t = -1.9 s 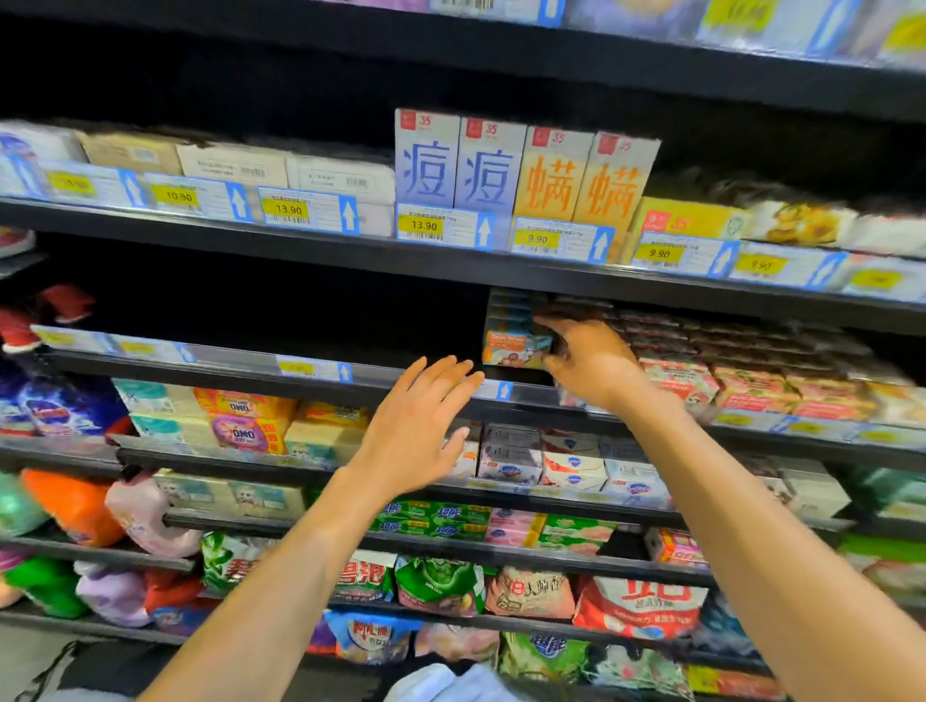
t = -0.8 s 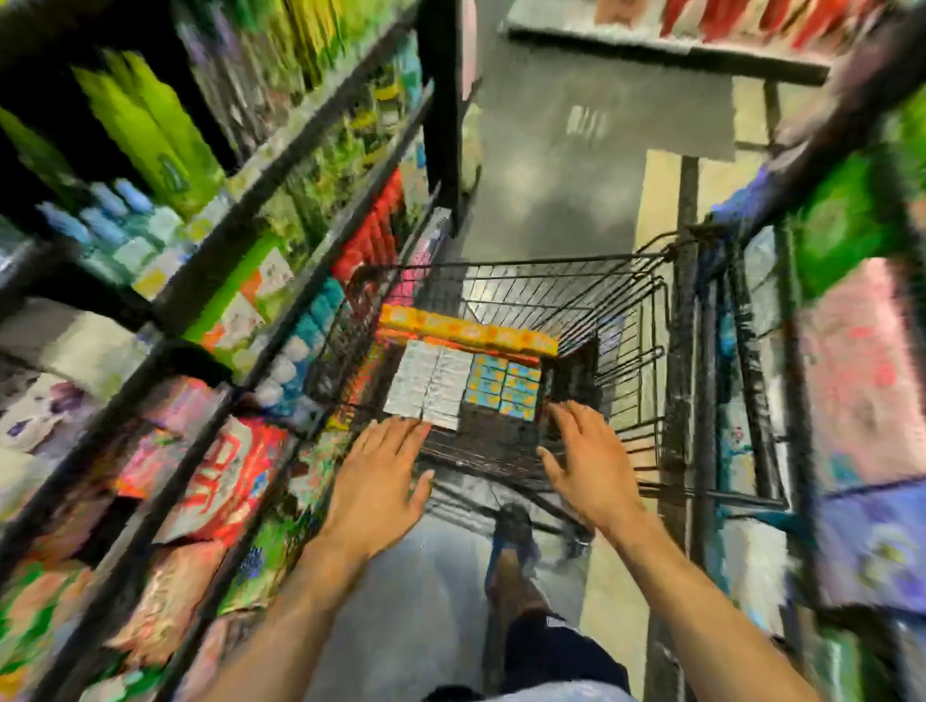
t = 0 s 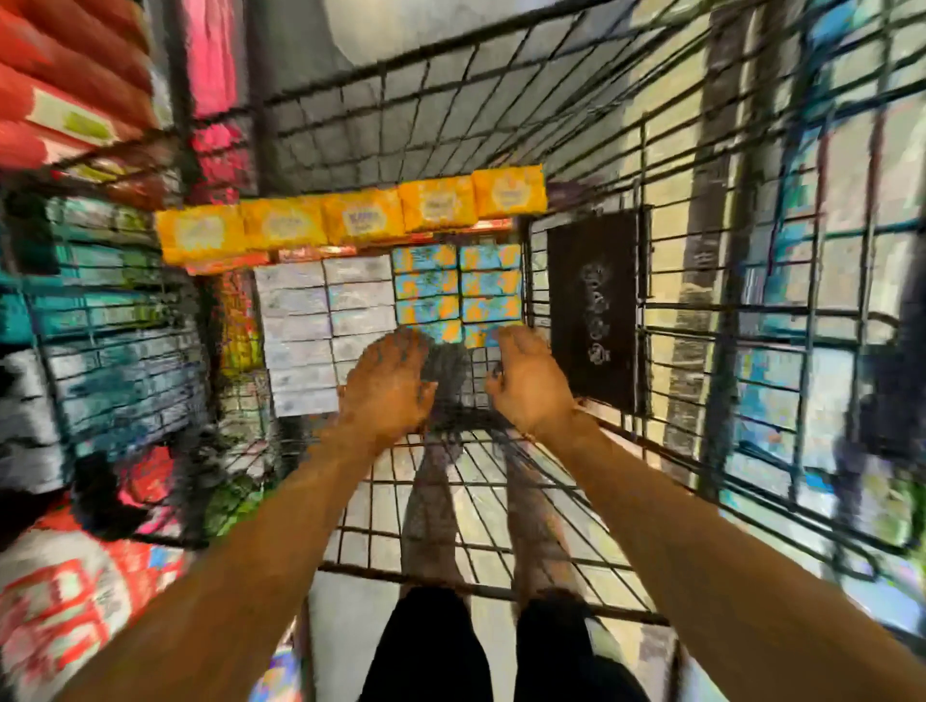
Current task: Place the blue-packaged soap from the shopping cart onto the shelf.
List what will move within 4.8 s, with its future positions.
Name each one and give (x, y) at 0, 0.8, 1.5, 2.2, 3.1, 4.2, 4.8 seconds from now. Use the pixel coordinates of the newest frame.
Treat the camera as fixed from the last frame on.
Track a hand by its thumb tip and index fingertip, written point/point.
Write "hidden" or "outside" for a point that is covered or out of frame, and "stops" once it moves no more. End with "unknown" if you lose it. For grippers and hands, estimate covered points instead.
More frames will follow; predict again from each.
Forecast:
blue and orange soap box: (435, 333) (433, 345) outside outside hidden hidden hidden
blue and orange soap box: (486, 334) (483, 347) (355, 698) hidden hidden hidden hidden
left hand: (428, 386)/(418, 352) (430, 363)/(429, 333) outside/(35, 666) outside unknown
right hand: (493, 376)/(499, 339) (488, 370)/(496, 338) outside/(377, 584) unknown

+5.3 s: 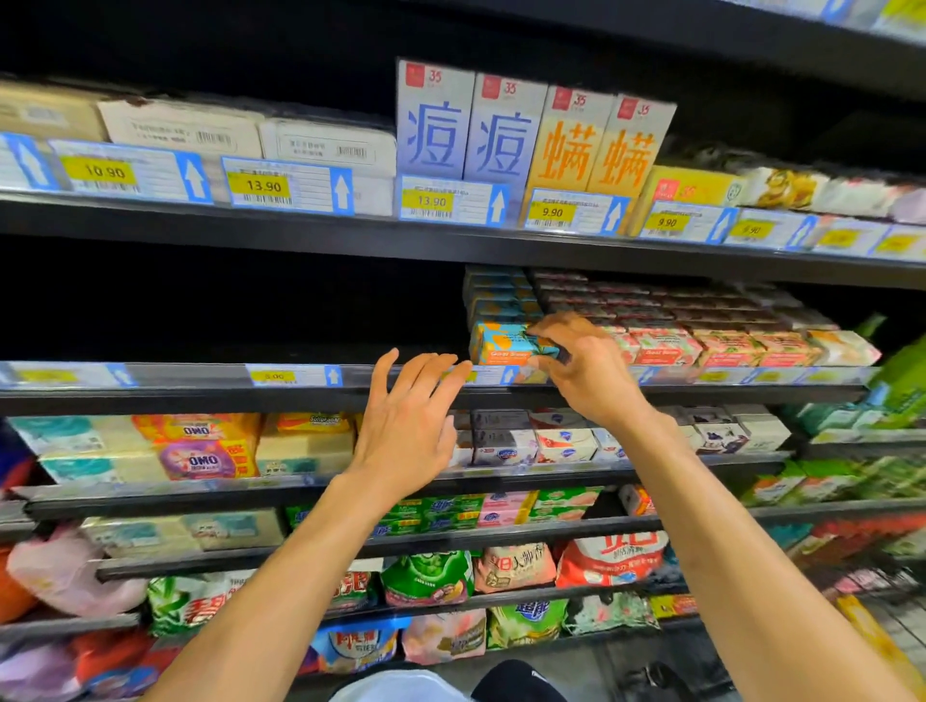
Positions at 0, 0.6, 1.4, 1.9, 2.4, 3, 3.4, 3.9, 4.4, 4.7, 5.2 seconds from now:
blue and orange soap box: outside outside outside outside outside outside outside outside (817, 639) (619, 588) (449, 382)
blue and orange soap box: hidden hidden outside outside outside outside outside outside outside (823, 609) (628, 519)
left hand: (449, 420)/(460, 364) (554, 486)/(578, 439) outside outside outside outside outside outside (823, 640)/(782, 615) (613, 600)/(599, 572) (444, 390)/(433, 359)
right hand: (535, 362)/(532, 334) (663, 480)/(689, 434) outside outside outside outside outside outside outside (859, 625)/(799, 597) (642, 519)/(633, 503)

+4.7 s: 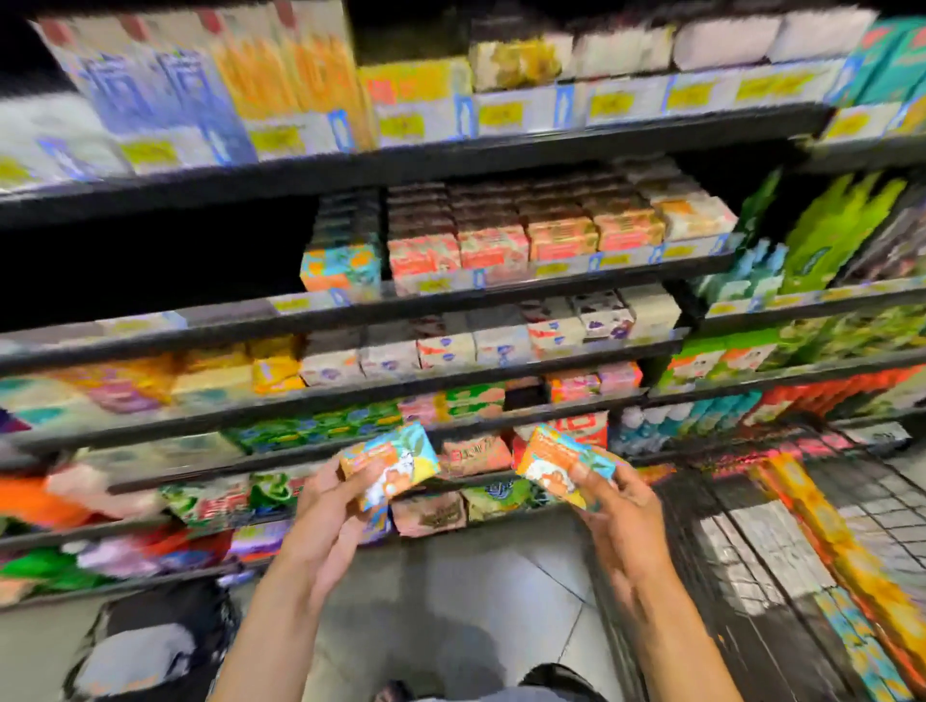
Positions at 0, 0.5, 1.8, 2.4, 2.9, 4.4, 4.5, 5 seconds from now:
blue and orange soap box: (391, 463) (248, 317) (286, 219) (288, 209) stops
blue and orange soap box: (566, 465) (407, 411) (360, 359) (243, 266) (286, 236) stops
left hand: (383, 472)/(386, 453) (221, 323)/(219, 297) (266, 236)/(265, 199) (214, 267)/(220, 241) (266, 237)/(266, 215) (392, 489)/(421, 448) (449, 514)/(475, 470) (809, 614)/(808, 575)
right hand: (571, 474)/(573, 458) (399, 409)/(424, 397) (352, 363)/(377, 341) (317, 314)/(320, 292) (340, 337)/(333, 310) (505, 544)/(552, 510) (565, 584)/(619, 559) outside

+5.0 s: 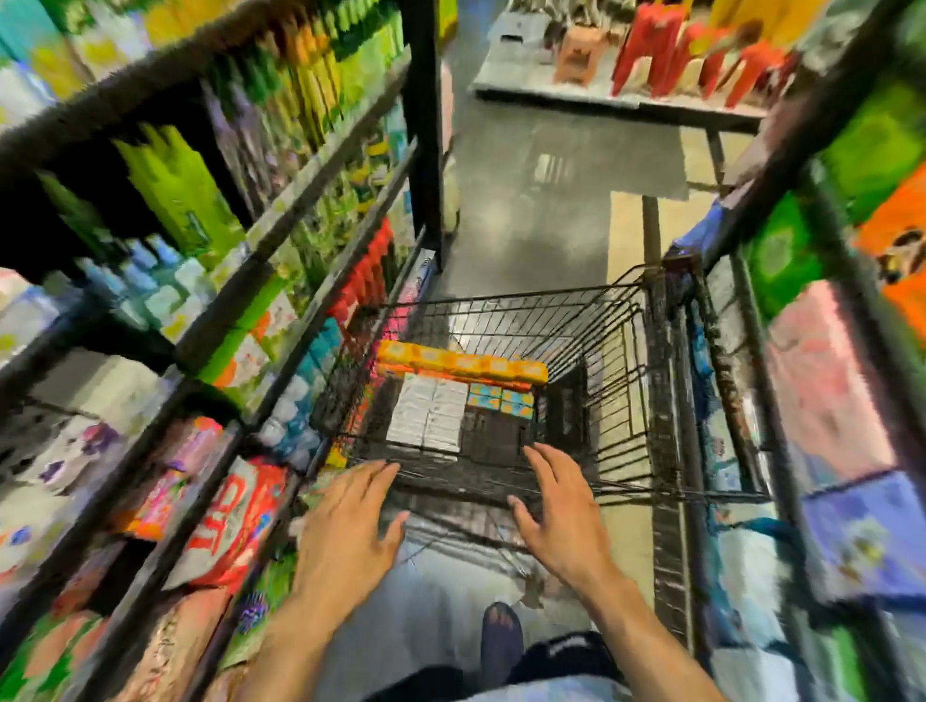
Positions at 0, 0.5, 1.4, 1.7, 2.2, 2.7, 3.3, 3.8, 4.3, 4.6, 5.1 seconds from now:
blue and orange soap box: (483, 401) (483, 401) (487, 400) (485, 390) (452, 334) (328, 463) outside hidden hidden hidden outside
blue and orange soap box: (515, 410) (515, 410) (510, 413) (512, 408) (513, 360) (467, 404) outside outside outside outside outside
left hand: (405, 515)/(394, 477) (464, 387)/(465, 370) (487, 403)/(483, 400) (486, 397)/(484, 388) (454, 335)/(451, 323) (330, 455)/(308, 451) outside unknown
right hand: (511, 496)/(529, 449) (527, 406)/(541, 389) (509, 421)/(518, 409) (506, 413)/(514, 402) (512, 358)/(517, 355) (464, 404)/(468, 399) outside outside outside outside outside

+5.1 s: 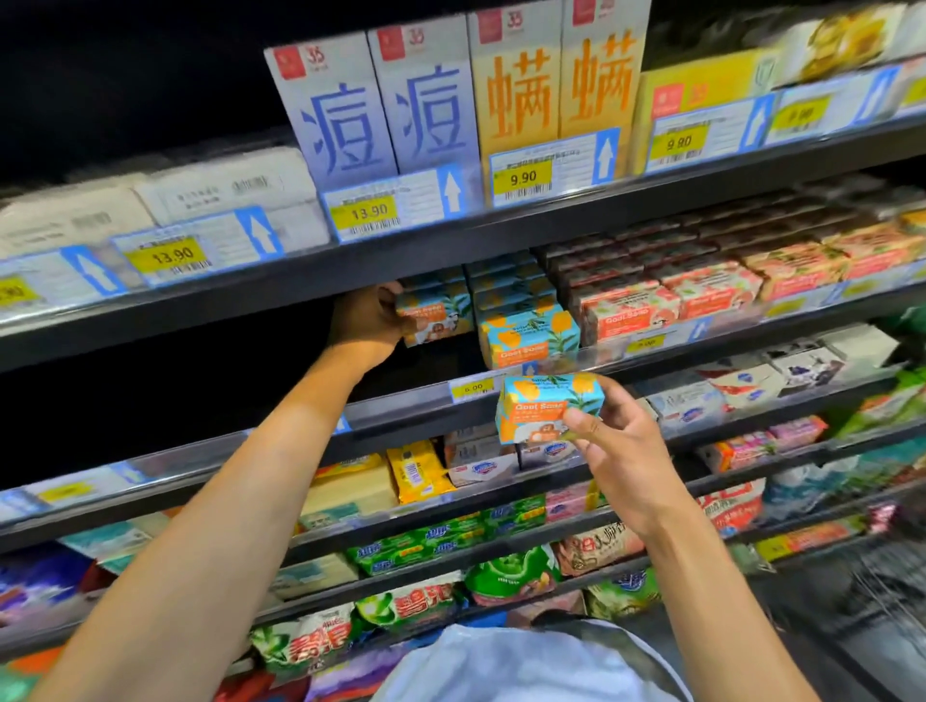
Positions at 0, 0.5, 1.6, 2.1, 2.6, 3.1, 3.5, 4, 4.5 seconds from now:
blue and orange soap box: (548, 408) (517, 402) (423, 334) (438, 330) stops
left hand: (416, 333)/(403, 300) (460, 358)/(461, 333) (405, 338)/(396, 308) (428, 341)/(413, 310) (413, 346)/(402, 307) (627, 628)/(625, 539) outside outside outside
right hand: (565, 417)/(567, 382) (532, 409)/(548, 368) (512, 435)/(512, 393) (514, 435)/(511, 395) (526, 446)/(523, 398) (745, 686)/(793, 605) outside outside outside

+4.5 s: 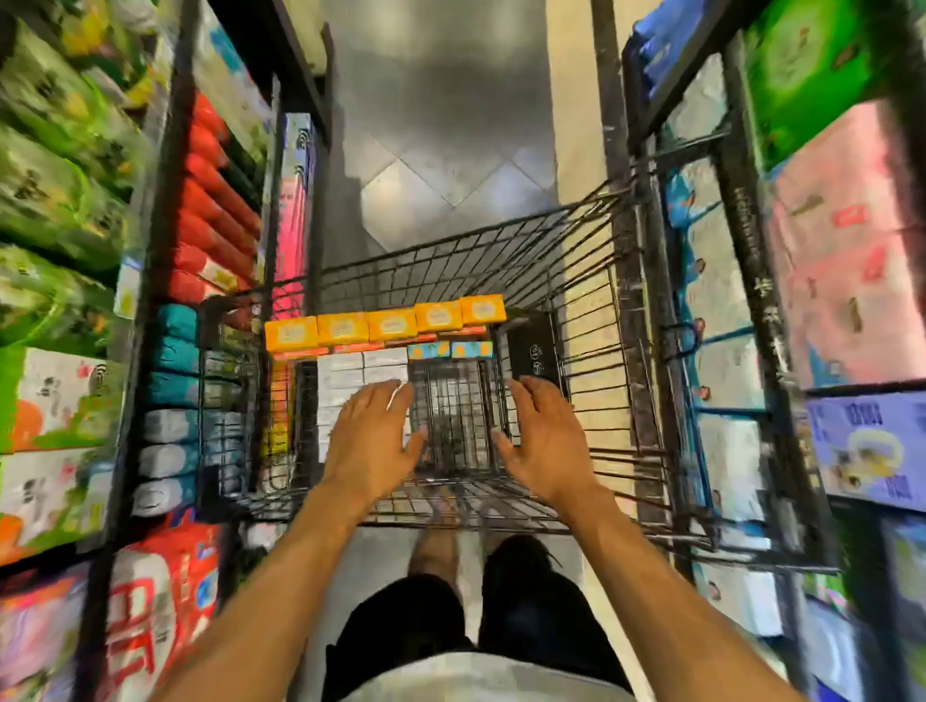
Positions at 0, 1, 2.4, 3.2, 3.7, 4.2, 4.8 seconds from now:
blue and orange soap box: (428, 350) (438, 352) outside hidden hidden hidden hidden
blue and orange soap box: (472, 349) (464, 353) outside hidden hidden hidden hidden
left hand: (420, 431)/(406, 390) (424, 346)/(428, 345) outside unknown
right hand: (494, 427)/(516, 383) (479, 367)/(477, 353) outside unknown

